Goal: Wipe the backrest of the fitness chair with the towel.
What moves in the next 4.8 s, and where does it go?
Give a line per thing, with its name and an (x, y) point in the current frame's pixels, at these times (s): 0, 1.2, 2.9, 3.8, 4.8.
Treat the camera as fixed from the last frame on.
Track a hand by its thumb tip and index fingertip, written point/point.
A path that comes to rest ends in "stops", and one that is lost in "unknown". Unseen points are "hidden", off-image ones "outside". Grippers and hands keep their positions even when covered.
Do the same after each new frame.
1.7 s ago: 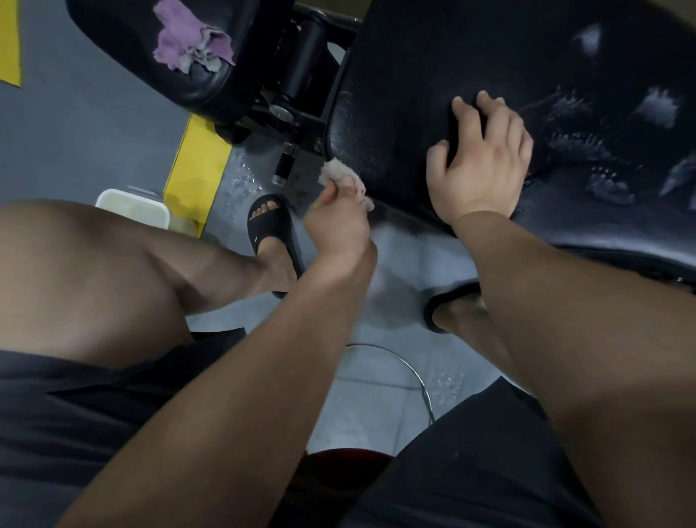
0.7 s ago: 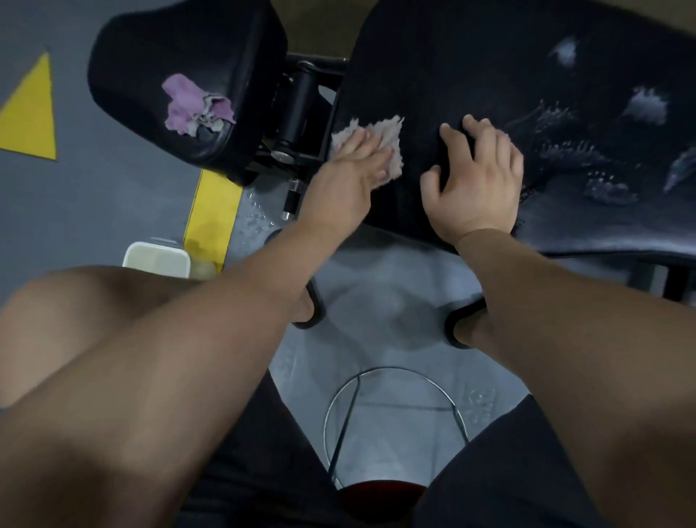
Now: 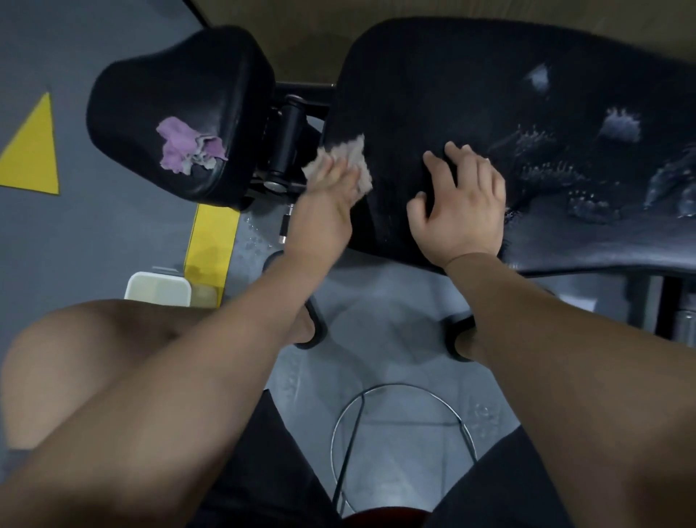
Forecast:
small pale pink towel: (341, 163) (368, 89) (318, 211) (377, 244) (425, 209)
left hand: (338, 191)/(352, 164) (365, 111)/(380, 84) (320, 216)/(333, 209) (386, 257)/(380, 249) (404, 251)/(431, 189)
right hand: (427, 191)/(437, 152) (428, 189)/(439, 151) (423, 201)/(432, 162) (581, 269)/(564, 255) (572, 259)/(571, 255)

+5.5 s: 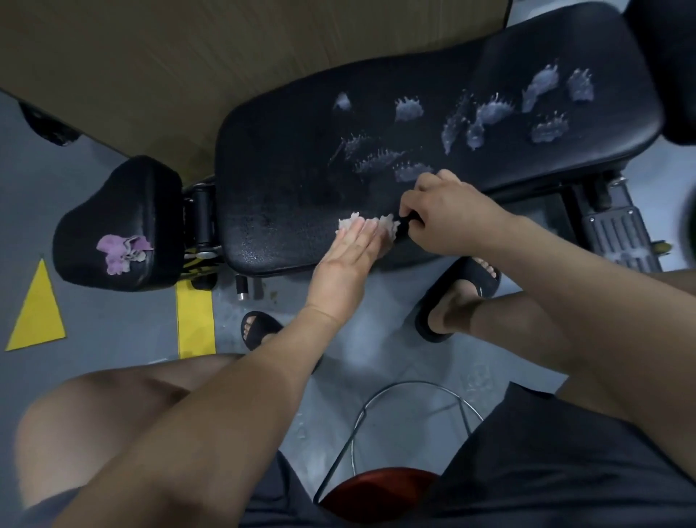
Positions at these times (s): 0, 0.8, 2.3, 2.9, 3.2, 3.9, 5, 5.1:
small pale pink towel: (368, 226) (347, 245) (398, 248) (370, 218) (364, 222) (326, 151) (282, 221) (276, 195)
left hand: (344, 263)/(373, 229) (332, 258)/(335, 238) (316, 265)/(318, 221) (313, 261)/(317, 219) (300, 245)/(296, 215) (253, 215)/(238, 196) (250, 221)/(236, 197) (250, 221)/(237, 197)
right hand: (412, 216)/(403, 207) (354, 258)/(361, 243) (399, 256)/(398, 254) (370, 233)/(371, 222) (376, 240)/(372, 230) (346, 155)/(338, 158) (283, 220)/(274, 215) (281, 191)/(274, 184)

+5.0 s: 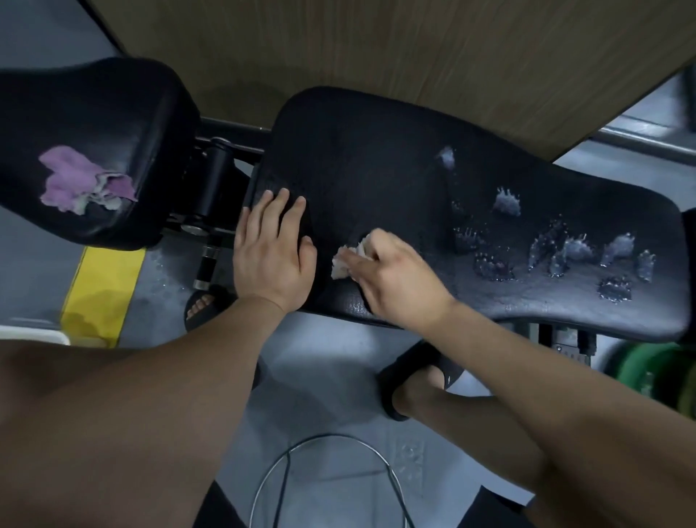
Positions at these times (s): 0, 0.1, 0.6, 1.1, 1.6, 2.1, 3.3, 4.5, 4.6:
small pale pink towel: (349, 259) (351, 225) (336, 204) (305, 172) (280, 128) (280, 107) (395, 127) (448, 125) (442, 137)
right hand: (354, 261)/(341, 247) (362, 225)/(353, 210) (349, 205)/(341, 206) (314, 171)/(308, 173) (284, 125)/(286, 134) (294, 106)/(296, 116) (402, 132)/(398, 129) (448, 124)/(458, 131) (430, 146)/(448, 126)

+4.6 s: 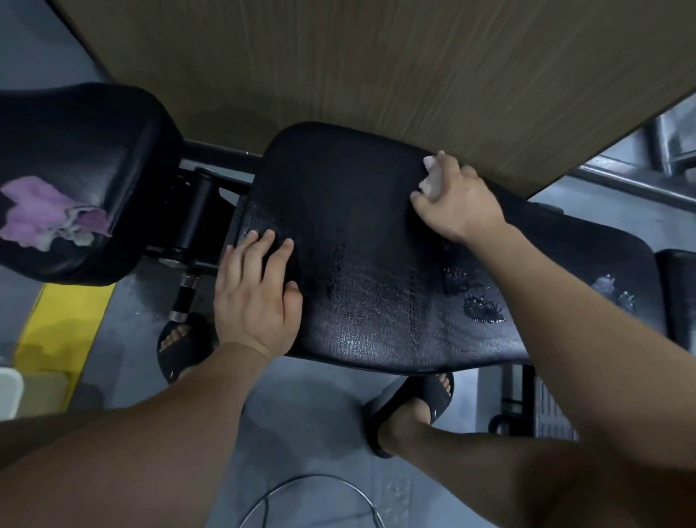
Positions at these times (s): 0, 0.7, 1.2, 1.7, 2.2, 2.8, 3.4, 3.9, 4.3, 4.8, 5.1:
small pale pink towel: (432, 177) (404, 196) (406, 198) (337, 242) (352, 226) (343, 275) (384, 303) (470, 337) (474, 349) (461, 286) (454, 236)
left hand: (285, 280)/(280, 240) (286, 282)/(281, 241) (287, 282)/(280, 241) (286, 282)/(280, 240) (286, 282)/(281, 240) (285, 281)/(280, 241) (292, 276)/(285, 242) (351, 289)/(346, 251) (386, 272)/(378, 239) (377, 250)/(364, 209) (376, 249)/(361, 209)
right hand: (420, 187)/(438, 166) (421, 188)/(421, 174) (435, 185)/(441, 169) (346, 246)/(350, 233) (356, 233)/(365, 224) (358, 293)/(349, 266) (408, 325)/(407, 283) (488, 373)/(480, 342) (496, 385)/(485, 343) (486, 318)/(469, 280) (459, 251)/(460, 235)

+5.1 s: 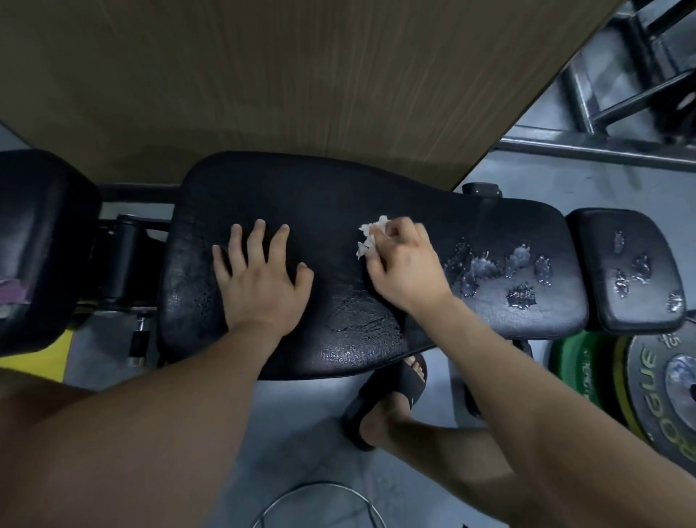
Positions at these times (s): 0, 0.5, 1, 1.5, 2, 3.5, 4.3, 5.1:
small pale pink towel: (372, 236) (368, 209) (368, 259) (345, 336) (333, 186) (310, 179) (266, 161) (296, 213)
right hand: (377, 250)/(379, 234) (384, 218)/(374, 209) (382, 272)/(368, 261) (360, 345)/(343, 338) (347, 194)/(334, 191) (319, 181)/(307, 175) (284, 173)/(273, 174) (317, 213)/(300, 216)

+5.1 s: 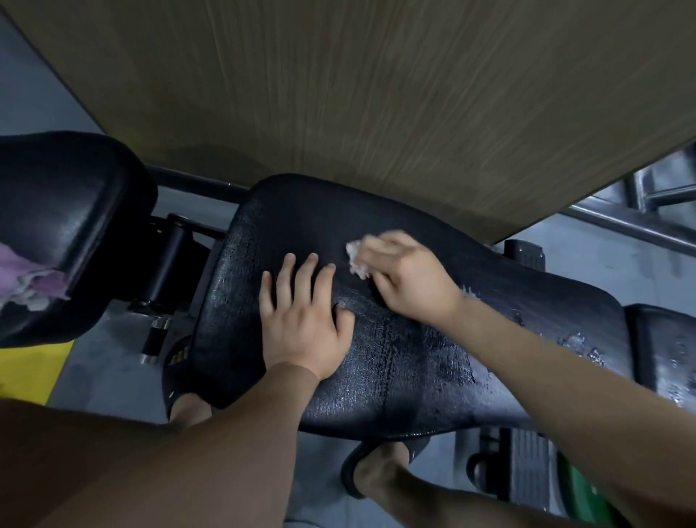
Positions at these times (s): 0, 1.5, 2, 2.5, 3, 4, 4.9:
small pale pink towel: (357, 258) (381, 409) (439, 354) (450, 290) (487, 251) (413, 207) (440, 219)
right hand: (379, 263)/(360, 262) (402, 422)/(377, 422) (457, 365)/(434, 362) (475, 309)/(450, 303) (503, 273)/(485, 259) (428, 218)/(420, 215) (444, 215)/(444, 220)

